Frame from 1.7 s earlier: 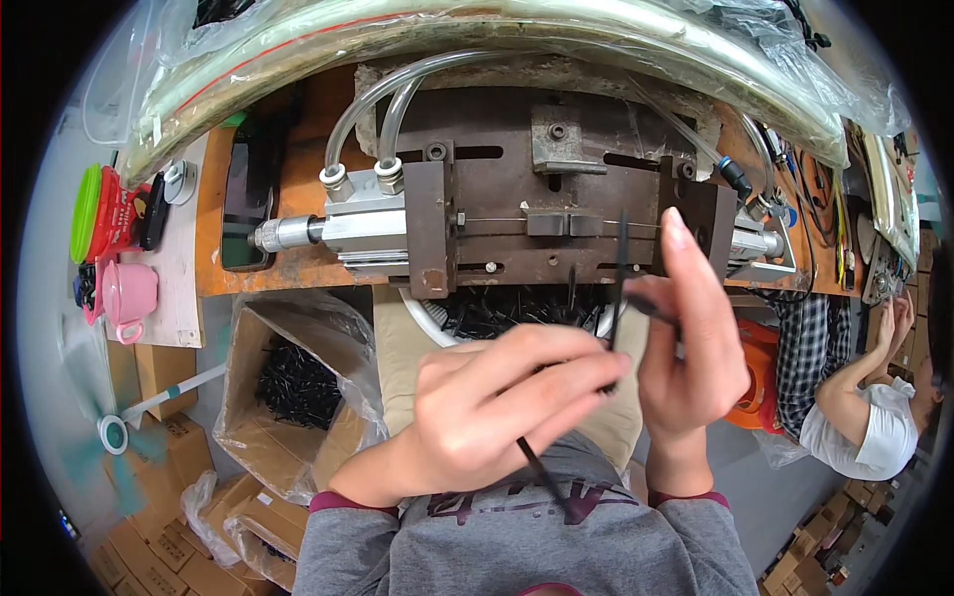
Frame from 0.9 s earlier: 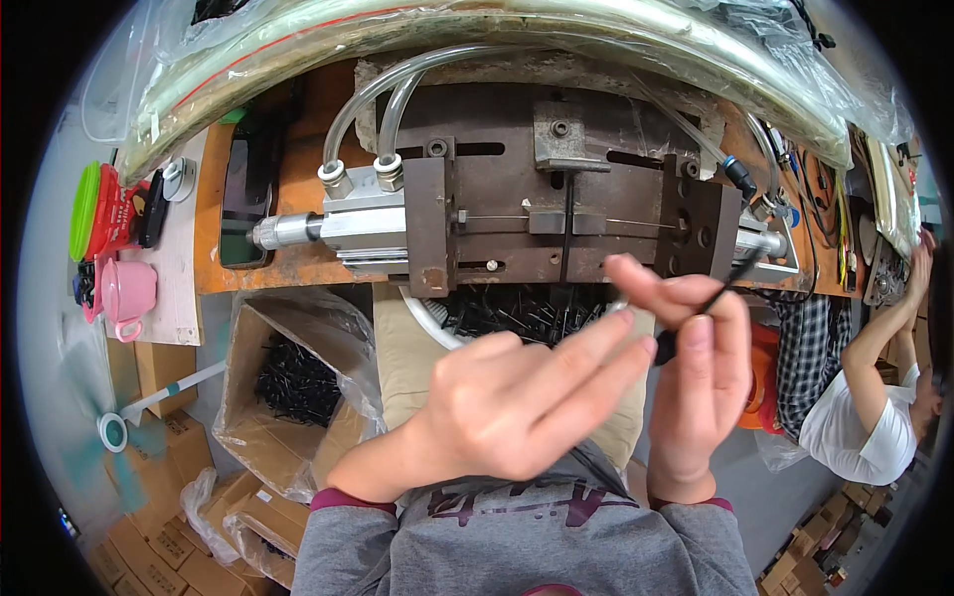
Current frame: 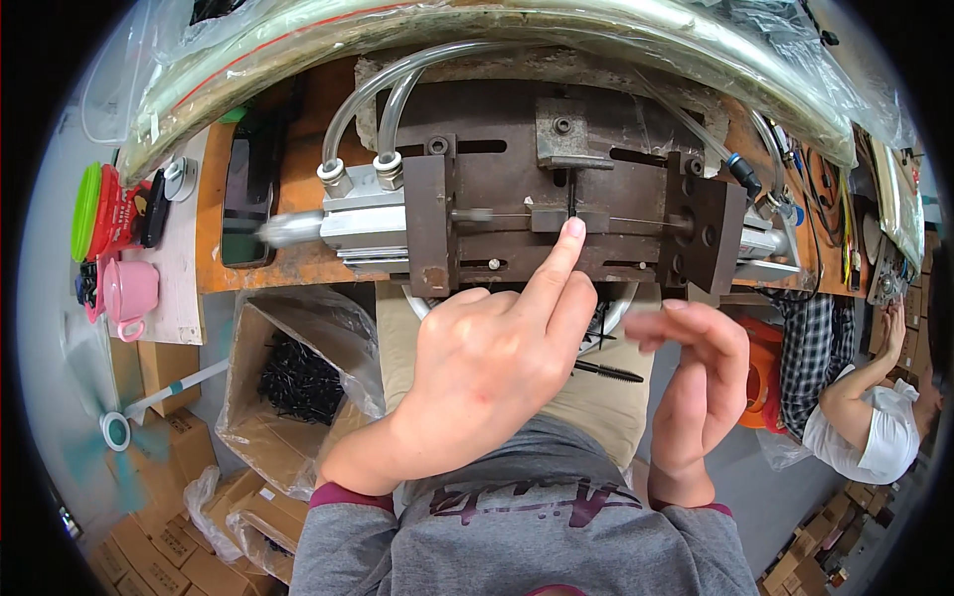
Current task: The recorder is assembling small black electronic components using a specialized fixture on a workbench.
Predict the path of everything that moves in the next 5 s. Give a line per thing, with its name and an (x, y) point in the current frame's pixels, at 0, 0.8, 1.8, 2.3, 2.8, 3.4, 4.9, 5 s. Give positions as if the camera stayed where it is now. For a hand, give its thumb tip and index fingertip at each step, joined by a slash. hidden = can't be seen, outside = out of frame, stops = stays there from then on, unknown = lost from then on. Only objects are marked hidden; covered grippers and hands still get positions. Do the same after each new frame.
black plastic stem component: (605, 371) (566, 358) (751, 268) (725, 297) (682, 326) (677, 320) (586, 338) (585, 340)
left hand: (544, 316)/(557, 293) (587, 385)/(586, 373) (48, 293)/(99, 247) (88, 200)/(102, 195) (252, 64)/(244, 45) (243, 81)/(219, 70) (547, 444)/(559, 412) (548, 441)/(556, 410)
right hand: (670, 370)/(674, 300) (625, 323)/(611, 312) (812, 296)/(775, 278) (765, 321)/(737, 309) (685, 358)/(656, 349) (677, 340)/(653, 341) (652, 280)/(614, 298) (647, 283)/(610, 301)

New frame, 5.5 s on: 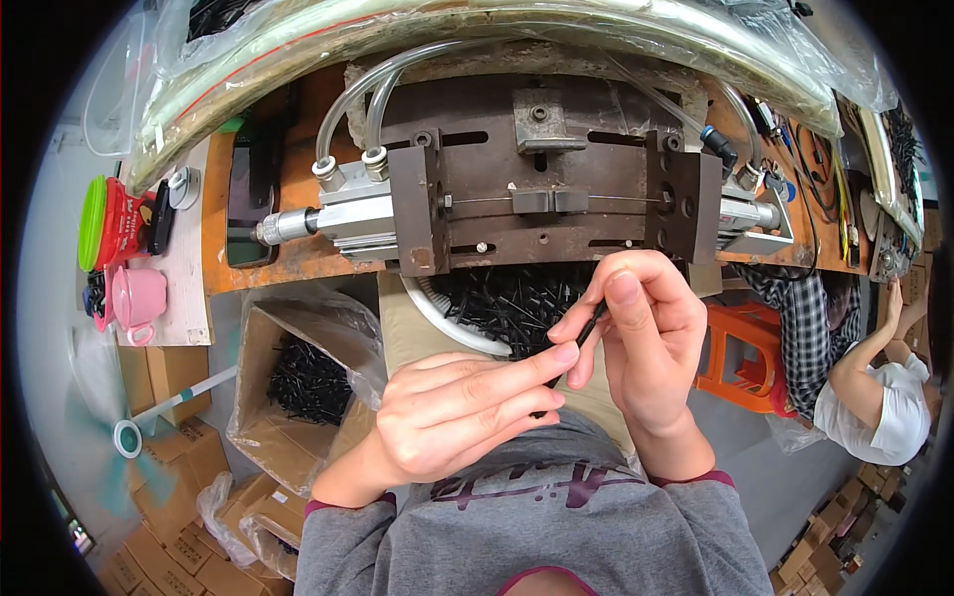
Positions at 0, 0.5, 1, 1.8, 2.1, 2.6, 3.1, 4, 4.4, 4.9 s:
black plastic stem component: (583, 335) (584, 343) (584, 346) (554, 188) (555, 183) (572, 247) hidden hidden hidden hidden
left hand: (545, 424)/(548, 389) (548, 431)/(552, 395) (551, 434)/(552, 395) (549, 290)/(550, 268) (549, 290)/(551, 264) (398, 281)/(386, 275) (436, 293)/(397, 266) (423, 324)/(388, 289) (344, 110)/(327, 41) outside
right hand: (622, 280)/(588, 281) (624, 288)/(585, 290) (622, 291)/(582, 295) (618, 324)/(608, 306) (606, 331)/(603, 322) (557, 357)/(527, 317) (537, 313)/(504, 275) (558, 334)/(565, 290) (679, 80)/(685, 46) outside

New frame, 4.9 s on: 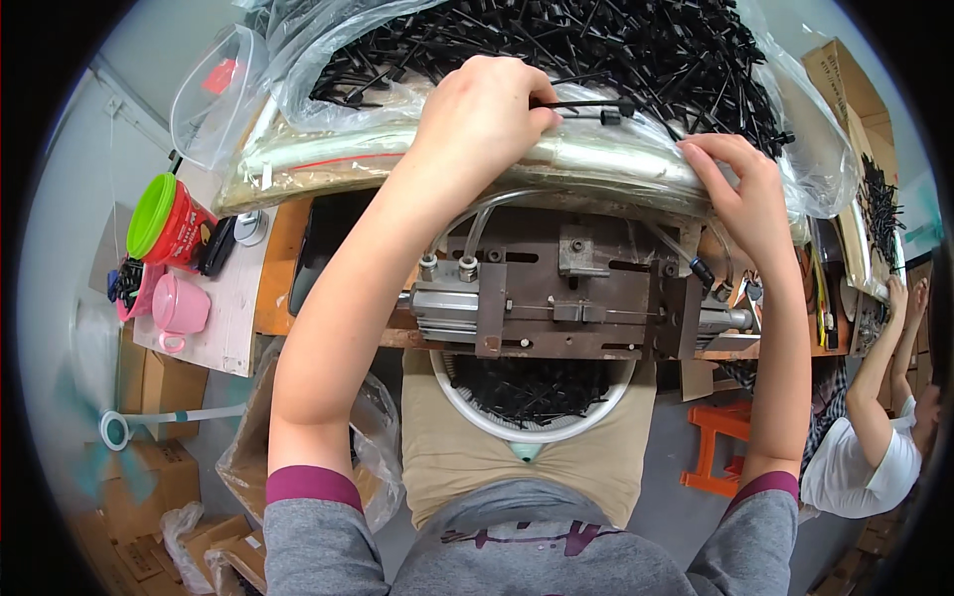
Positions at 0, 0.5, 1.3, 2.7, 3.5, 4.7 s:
black plastic stem component: (587, 104) (568, 168) (578, 299) hidden hidden hidden
black plastic stem component: hidden (592, 110) hidden (582, 299) hidden hidden
black plastic stem component: hidden hidden hidden (554, 176) (608, 383) (608, 399)
left hand: (551, 113)/(539, 95) (584, 235)/(571, 199) (567, 380)/(577, 356) (532, 230)/(535, 179) (559, 475)/(569, 448) (562, 474)/(573, 445)
right hand: (695, 151)/(695, 148) (597, 121)/(606, 106) (612, 111)/(618, 109) (588, 384)/(586, 361) (643, 329)/(622, 333) (644, 355)/(617, 353)

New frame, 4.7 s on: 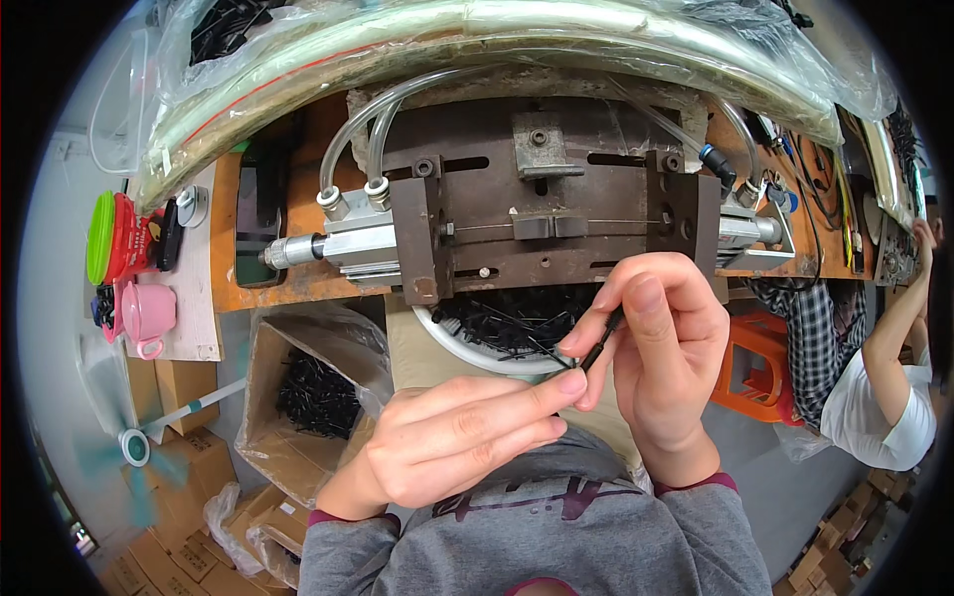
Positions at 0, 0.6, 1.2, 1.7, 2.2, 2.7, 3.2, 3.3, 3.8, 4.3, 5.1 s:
black plastic stem component: (595, 352) (590, 353) (545, 222) (557, 206) hidden hidden hidden hidden hidden hidden hidden
black plastic stem component: hidden hidden hidden outside (666, 197) (558, 210) hidden hidden hidden hidden hidden
black plastic stem component: hidden hidden hidden hidden hidden hidden (556, 65) (533, 106) (558, 226) (552, 211) hidden
black plastic stem component: hidden hidden hidden hidden hidden hidden hidden hidden hidden (603, 96) (555, 207)
left hand: (546, 442)/(552, 412) (545, 443)/(550, 411) (544, 335)/(548, 304) (556, 307)/(557, 288) (544, 163)/(523, 105) outside (549, 126)/(560, 29) (532, 231)/(554, 122) (541, 331)/(549, 300) (548, 326)/(555, 296) outside
right hand: (642, 291)/(602, 287) (621, 306)/(589, 294) outside outside (664, 223)/(691, 137) (571, 327)/(569, 298) (576, 321)/(573, 293) (585, 302)/(580, 265) outside (607, 194)/(613, 121) (571, 317)/(570, 298)

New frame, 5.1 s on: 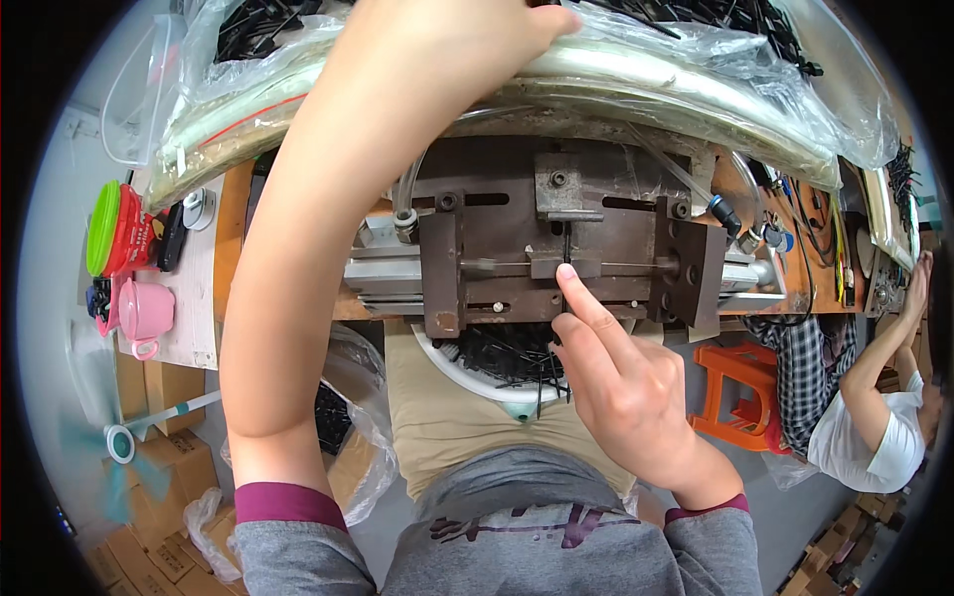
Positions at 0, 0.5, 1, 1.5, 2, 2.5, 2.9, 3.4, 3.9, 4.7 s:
black plastic stem component: hidden (579, 244) (566, 245) (574, 291) hidden hidden hidden hidden hidden hidden
black plastic stem component: hidden hidden (622, 38) (608, 276) (569, 246) hidden hidden hidden hidden hidden
black plastic stem component: hidden hidden hidden hidden outside (574, 216) (567, 250) (564, 258) hidden hidden
black plastic stem component: hidden hidden hidden hidden hidden hidden (620, 7) (639, 173) (564, 248) hidden
left hand: (567, 15)/outside (543, 373)/(560, 337) (553, 353)/(563, 325) (497, 90)/(493, 45) (470, 3)/outside (551, 352)/(587, 301) (559, 352)/(560, 326) (562, 350)/(567, 309) outside (414, 4)/outside
right hand: (575, 352)/(577, 335) (633, 7)/outside (623, 97)/(613, 28) (605, 355)/(601, 325) (573, 354)/(570, 327) (663, 1)/outside (609, 5)/outside (637, 259)/(642, 214) (572, 356)/(573, 333) (613, 314)/(628, 256)

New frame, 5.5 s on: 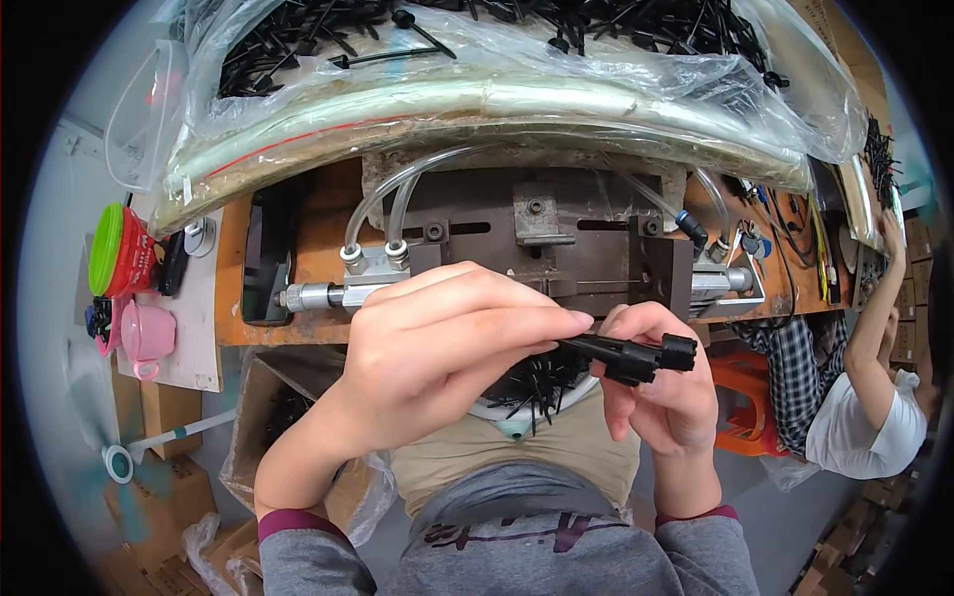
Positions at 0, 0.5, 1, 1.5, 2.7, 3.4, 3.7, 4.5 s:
bunch of black stem components: (614, 355) (575, 386) (506, 328) (504, 400) (492, 302) (551, 269) (549, 264) hidden
black plastic stem component: (671, 352) (639, 395) (542, 278) (542, 288) hidden hidden hidden hidden
small bunch of black stem components: hidden hidden hidden hidden hidden hidden (548, 14) (627, 310)
left hand: (536, 346)/(566, 315) (511, 366)/(535, 344) (400, 320)/(428, 287) (454, 380)/(476, 335) (495, 398)/(502, 375) (552, 365)/(550, 341) (550, 361)/(548, 339) (538, 420)/(542, 345)
right hand: (652, 378)/(609, 316) (687, 410)/(637, 371) (552, 369)/(554, 345) (543, 403)/(546, 360) (577, 274)/(589, 240) outside (549, 24)/(536, 14) (681, 281)/(648, 234)

